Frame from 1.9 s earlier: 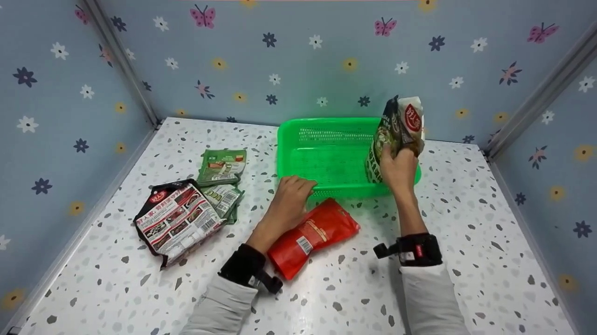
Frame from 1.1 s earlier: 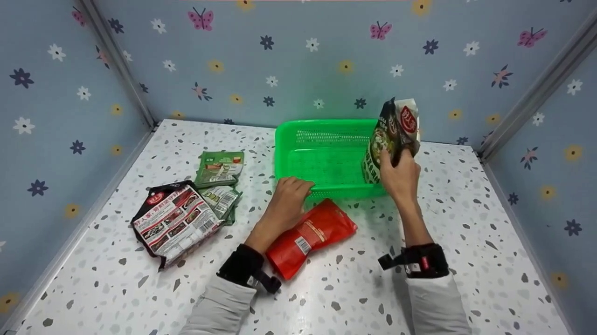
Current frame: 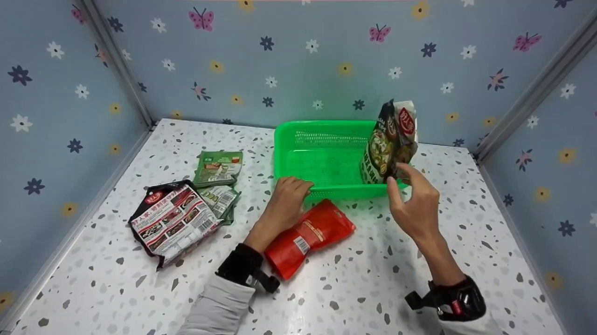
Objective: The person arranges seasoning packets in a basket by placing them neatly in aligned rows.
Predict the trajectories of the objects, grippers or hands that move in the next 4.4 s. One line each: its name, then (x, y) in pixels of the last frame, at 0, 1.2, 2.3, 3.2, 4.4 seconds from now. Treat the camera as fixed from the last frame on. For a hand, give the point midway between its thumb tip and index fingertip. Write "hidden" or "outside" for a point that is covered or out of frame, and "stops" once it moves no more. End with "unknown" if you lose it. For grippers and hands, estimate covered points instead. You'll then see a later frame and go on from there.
red seasoning pouch: (310, 237) (310, 237) (310, 241) (321, 237) (338, 227)
right hand: (385, 168) (304, 239) (304, 239) (318, 234) (334, 222)

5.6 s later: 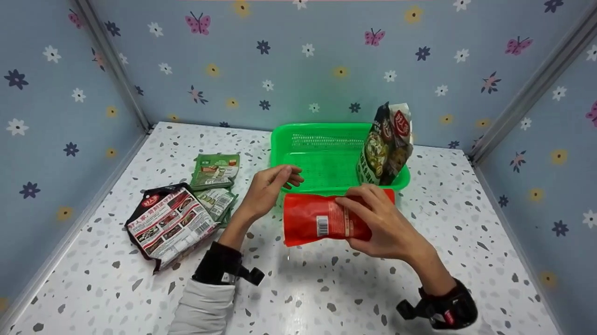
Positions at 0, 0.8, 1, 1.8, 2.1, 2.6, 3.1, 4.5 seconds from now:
red seasoning pouch: (337, 217) (334, 223) (334, 223) (332, 222) (332, 218) (338, 198) (343, 183) (356, 175)
left hand: (290, 167) (313, 218) (311, 222) (309, 226) (311, 222) (316, 202) (316, 190) (317, 177)
right hand: (335, 216) (331, 220) (331, 220) (330, 216) (331, 213) (330, 206) (341, 194) (363, 179)

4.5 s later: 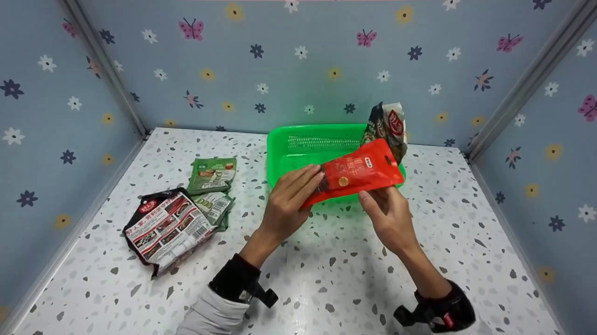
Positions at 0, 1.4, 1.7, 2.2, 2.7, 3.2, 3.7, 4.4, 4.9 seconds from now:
red seasoning pouch: (351, 175) (358, 187) (361, 183) (389, 170) (391, 169) (389, 170) (391, 170) (389, 170) (378, 166)
green plastic basket: (331, 155) (331, 155) (331, 155) (331, 155) (331, 155) (331, 155) (317, 163) (313, 167) (308, 167)
left hand: (312, 178) (328, 191) (329, 190) (305, 175) (305, 186) (301, 188) (302, 190) (306, 195) (307, 197)
right hand: (357, 179) (374, 170) (378, 169) (408, 159) (409, 159) (408, 160) (409, 160) (407, 161) (394, 155)

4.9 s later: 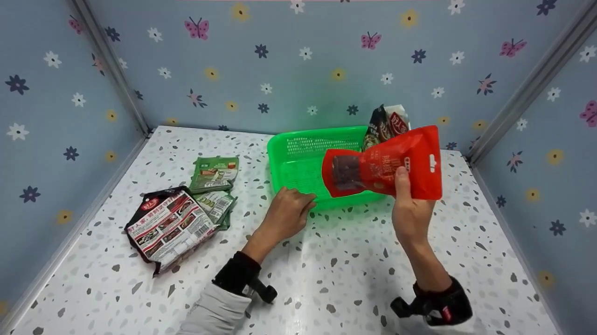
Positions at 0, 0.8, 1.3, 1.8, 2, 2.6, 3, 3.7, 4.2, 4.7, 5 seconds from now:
red seasoning pouch: (382, 167) (360, 161) (350, 159) (347, 159) (345, 160) (336, 165) (337, 162) (338, 158) (345, 151) (347, 147) (346, 146)
green plastic basket: (319, 166) (312, 166) (307, 166) (313, 166) (315, 166) (314, 166) (315, 165) (320, 164) (323, 164) stops
right hand: (398, 157) (365, 147) (350, 148) (345, 153) (340, 155) (329, 163) (332, 161) (333, 153) (341, 144) (342, 139) (340, 136)

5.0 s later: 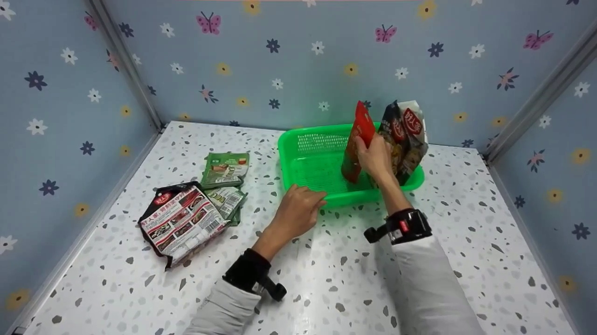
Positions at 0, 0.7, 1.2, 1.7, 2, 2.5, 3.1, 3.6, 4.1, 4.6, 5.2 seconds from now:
red seasoning pouch: (357, 142) (351, 140) (346, 136) stops
green plastic basket: (339, 164) (337, 163) (334, 166) (333, 168) (334, 168) (334, 169) (342, 170) (350, 168) (352, 168) (360, 164) (360, 164)
left hand: (321, 195) (321, 195) (321, 196) (321, 195) (321, 195) (320, 196) (320, 195) (321, 195) (320, 194) (311, 187) (227, 188)
right hand: (351, 133) (344, 130) (338, 128) (338, 127) (338, 125) (343, 121) (347, 148) (329, 193) stops

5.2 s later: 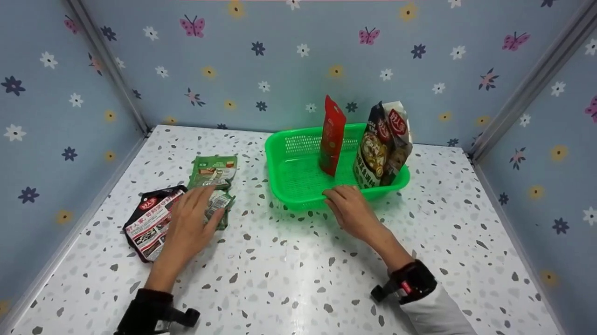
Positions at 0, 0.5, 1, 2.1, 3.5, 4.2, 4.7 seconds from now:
black packet with white recipe label: (160, 225) (160, 225) (171, 227) (177, 221) (278, 177) (315, 171) (328, 166)
left hand: (213, 192) (152, 210) (138, 221) (142, 202) (245, 160) (284, 161) (312, 186)
right hand: (316, 193) (316, 193) (316, 193) (316, 193) (311, 163) (332, 155) (348, 151)

